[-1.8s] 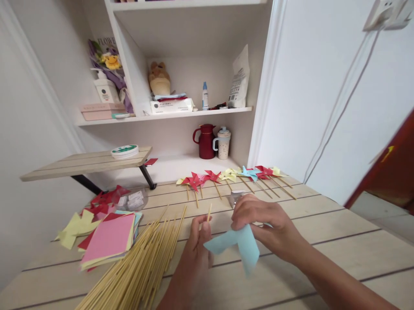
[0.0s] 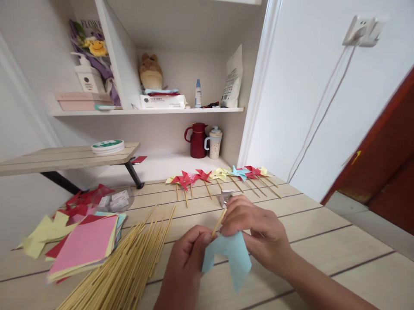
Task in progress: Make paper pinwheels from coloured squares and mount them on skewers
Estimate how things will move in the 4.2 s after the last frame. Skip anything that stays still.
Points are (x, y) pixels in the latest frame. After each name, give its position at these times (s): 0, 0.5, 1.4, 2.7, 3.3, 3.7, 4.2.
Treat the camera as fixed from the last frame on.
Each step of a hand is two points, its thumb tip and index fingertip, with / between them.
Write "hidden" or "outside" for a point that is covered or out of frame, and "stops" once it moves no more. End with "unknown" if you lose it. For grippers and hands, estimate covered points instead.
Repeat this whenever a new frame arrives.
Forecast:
left hand: (213, 230)/(214, 252) (213, 234)/(220, 245) (213, 234)/(223, 242) (213, 235)/(221, 238) (216, 237)/(221, 235) (216, 238)/(221, 236) (211, 234)/(218, 240)

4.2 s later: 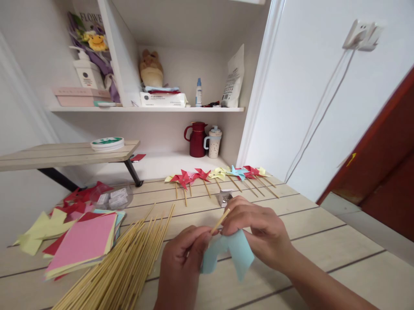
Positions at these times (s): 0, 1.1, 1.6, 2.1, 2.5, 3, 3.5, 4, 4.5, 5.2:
single bamboo skewer: (215, 227) (217, 228) (218, 228) (218, 229) (213, 226) (208, 221) (219, 229) stops
left hand: (211, 233)/(218, 239) (211, 235)/(219, 240) (211, 236)/(219, 242) (212, 237)/(220, 239) (209, 229)/(215, 238) (206, 226)/(209, 236) (215, 234)/(218, 243) (214, 233)/(219, 243) (210, 237)/(219, 240) (211, 242)/(221, 244)

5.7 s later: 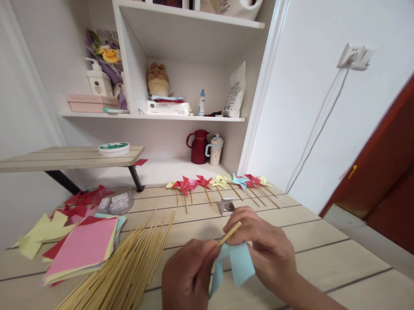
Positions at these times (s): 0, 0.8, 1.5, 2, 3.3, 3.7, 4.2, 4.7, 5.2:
light blue paper pinwheel: (235, 258) (237, 267) (228, 265) (231, 267) (231, 264) (231, 264) (230, 262) (231, 244) (231, 244)
single bamboo skewer: (224, 239) (225, 249) (216, 233) (220, 234) (221, 236) (221, 236) (222, 238) (208, 228) (209, 232)
left hand: (216, 253)/(225, 254) (213, 262)/(217, 249) (214, 238)/(216, 246) (216, 240)/(218, 246) (218, 242)/(220, 247) (217, 242)/(220, 248) (218, 243)/(220, 250) (212, 233)/(215, 234) (214, 249)/(212, 258)
right hand: (233, 238)/(230, 247) (240, 244)/(239, 238) (241, 250)/(227, 250) (241, 248)/(230, 248) (239, 246)/(228, 245) (238, 246)/(225, 246) (238, 247)/(226, 247) (237, 231)/(231, 233) (238, 230)/(231, 233)

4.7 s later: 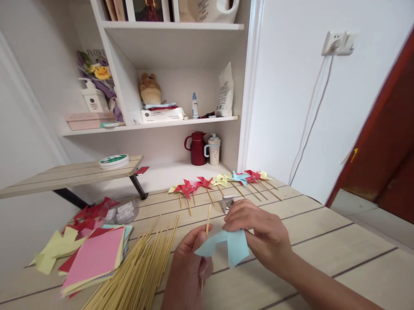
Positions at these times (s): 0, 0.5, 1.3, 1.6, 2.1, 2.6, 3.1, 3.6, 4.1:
light blue paper pinwheel: (228, 241) (228, 241) (226, 244) (226, 243) (228, 245) (231, 248) (232, 252) (235, 261) (234, 260)
single bamboo skewer: (207, 228) (210, 232) (204, 233) (197, 225) (203, 228) (207, 231) (212, 234) (221, 238) (220, 237)
left hand: (210, 233)/(215, 233) (215, 248)/(215, 256) (211, 232)/(209, 237) (204, 229)/(204, 238) (207, 231)/(210, 250) (211, 236)/(209, 260) (212, 238)/(217, 261) (221, 244)/(219, 269) (222, 245)/(217, 271)
right hand: (233, 228)/(226, 231) (233, 227)/(226, 231) (232, 229)/(225, 233) (232, 228)/(225, 232) (233, 231)/(226, 234) (235, 233)/(226, 236) (237, 238)/(226, 240) (237, 244)/(226, 247) (234, 244)/(225, 246)

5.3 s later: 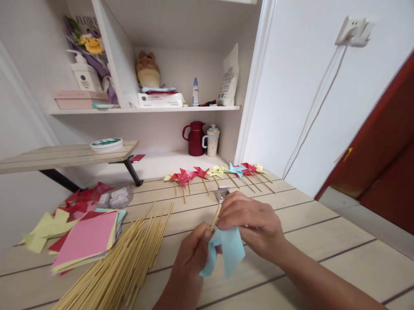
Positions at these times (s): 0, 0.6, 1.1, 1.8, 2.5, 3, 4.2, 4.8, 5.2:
light blue paper pinwheel: (226, 244) (225, 243) (225, 243) (225, 242) (228, 232) (227, 231) (224, 231) (235, 243) (226, 235)
single bamboo skewer: (214, 224) (214, 224) (214, 224) (214, 223) (213, 221) (220, 215) (217, 224) (214, 230) (215, 225)
left hand: (213, 232)/(211, 255) (217, 235)/(212, 256) (212, 236)/(213, 254) (211, 237)/(212, 251) (213, 234)/(218, 249) (215, 234)/(220, 251) (204, 238)/(201, 257) (194, 235)/(204, 227) (199, 238)/(206, 223)
right hand: (229, 229)/(220, 231) (227, 228)/(218, 230) (226, 226)/(219, 229) (225, 224)/(219, 229) (231, 215)/(225, 221) (230, 215)/(225, 221) (233, 217)/(239, 205) (238, 231)/(230, 227) (233, 223)/(231, 212)

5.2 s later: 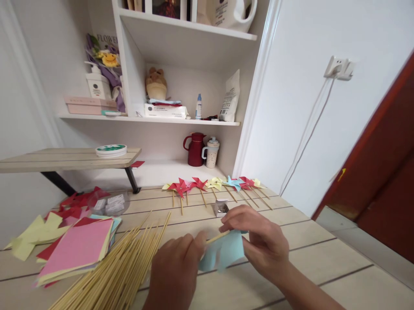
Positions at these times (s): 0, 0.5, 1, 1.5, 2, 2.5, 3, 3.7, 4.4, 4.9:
light blue paper pinwheel: (224, 250) (230, 243) (231, 247) (228, 242) (217, 241) (209, 236) (211, 240) (223, 248) stops
single bamboo skewer: (213, 239) (209, 237) (211, 237) (209, 235) (178, 221) (177, 233) (190, 228) (211, 234) stops
left hand: (197, 252)/(204, 236) (193, 248)/(200, 233) (199, 250)/(203, 236) (191, 250)/(202, 234) (182, 225)/(189, 222) (181, 221)/(189, 215) (193, 225)/(194, 240) (215, 244)/(213, 257) (209, 247)/(213, 246) (210, 248)/(215, 250)
right hand: (232, 237)/(231, 226) (231, 233)/(231, 224) (238, 238)/(233, 241) (235, 228)/(230, 237) (223, 229)/(221, 237) (220, 224)/(216, 232) (222, 226)/(219, 232) (232, 231)/(223, 239) (230, 232)/(222, 239) (229, 234)/(221, 239)

